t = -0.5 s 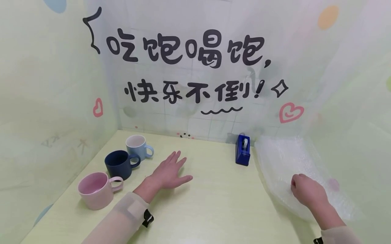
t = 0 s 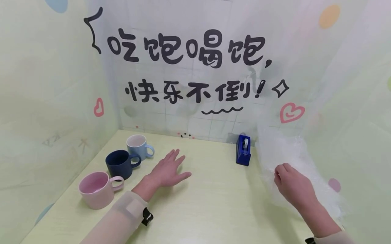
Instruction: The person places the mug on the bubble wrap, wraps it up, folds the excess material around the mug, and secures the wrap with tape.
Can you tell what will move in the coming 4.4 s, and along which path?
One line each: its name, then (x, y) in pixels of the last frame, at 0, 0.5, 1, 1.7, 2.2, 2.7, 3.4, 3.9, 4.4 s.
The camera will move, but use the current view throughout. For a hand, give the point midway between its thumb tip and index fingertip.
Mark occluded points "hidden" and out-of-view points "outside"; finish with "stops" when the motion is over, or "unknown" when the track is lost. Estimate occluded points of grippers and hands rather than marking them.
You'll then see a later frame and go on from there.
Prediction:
pink mug: (97, 190) (97, 190) (97, 190) (97, 190) (97, 190) (97, 190) (97, 189) (97, 189) (108, 161)
bubble wrap sheet: (294, 168) (257, 171) (206, 183) (203, 185) (204, 184) stops
left hand: (181, 164) (172, 143) (178, 168) (172, 184) (172, 183) (140, 155) (91, 182) (93, 186) (105, 157)
right hand: (271, 176) (239, 183) (226, 202) (226, 188) (225, 187) unknown

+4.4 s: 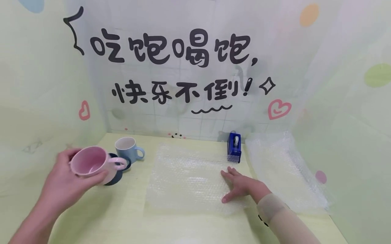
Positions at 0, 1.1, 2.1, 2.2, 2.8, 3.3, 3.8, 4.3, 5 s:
pink mug: (93, 166) (202, 165) (202, 166) stops
left hand: (91, 162) (198, 162) (197, 166) (197, 167) (197, 169) (197, 169) (197, 169) (197, 169) (187, 163)

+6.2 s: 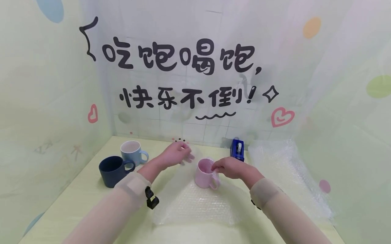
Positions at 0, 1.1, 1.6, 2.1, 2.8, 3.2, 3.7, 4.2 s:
bubble wrap sheet: (197, 189) (202, 191) (201, 191) (200, 190) (201, 191) (202, 192) (204, 192) (207, 193)
left hand: (185, 151) (195, 171) (195, 170) (195, 171) (193, 171) (195, 172) stops
right hand: (208, 172) (208, 171) (207, 171) (205, 168) (205, 169) (205, 167) (205, 167) (201, 168)

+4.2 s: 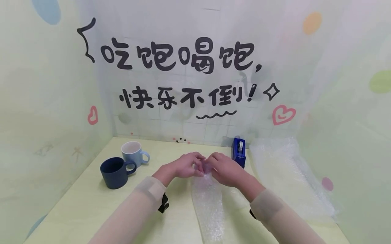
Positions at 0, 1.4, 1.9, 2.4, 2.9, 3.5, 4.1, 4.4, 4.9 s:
bubble wrap sheet: (208, 192) (201, 181) (203, 178) (203, 177) (202, 178) (204, 177) (206, 179) (209, 186) (204, 188)
left hand: (196, 175) (195, 174) (199, 170) (198, 167) (195, 172) (198, 175) (197, 173) (191, 167) (196, 165)
right hand: (202, 168) (198, 174) (197, 160) (204, 175) (199, 173) (198, 170) (211, 166) (210, 171) (201, 172)

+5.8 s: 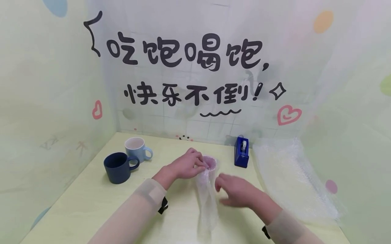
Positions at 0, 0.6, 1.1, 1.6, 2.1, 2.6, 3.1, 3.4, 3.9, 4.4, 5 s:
bubble wrap sheet: (207, 188) (205, 177) (206, 175) stops
right hand: (212, 195) (202, 181) (203, 161) (206, 157) (201, 171) (202, 173) (203, 171) (205, 167) (239, 152) (240, 153) (242, 148)

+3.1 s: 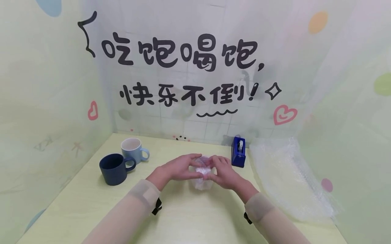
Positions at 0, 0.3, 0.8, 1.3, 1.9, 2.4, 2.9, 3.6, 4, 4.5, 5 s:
right hand: (200, 172) (201, 167) (236, 152) (237, 153) (238, 148) (237, 155) (231, 157) (230, 163) (228, 181) (232, 167) (232, 160)

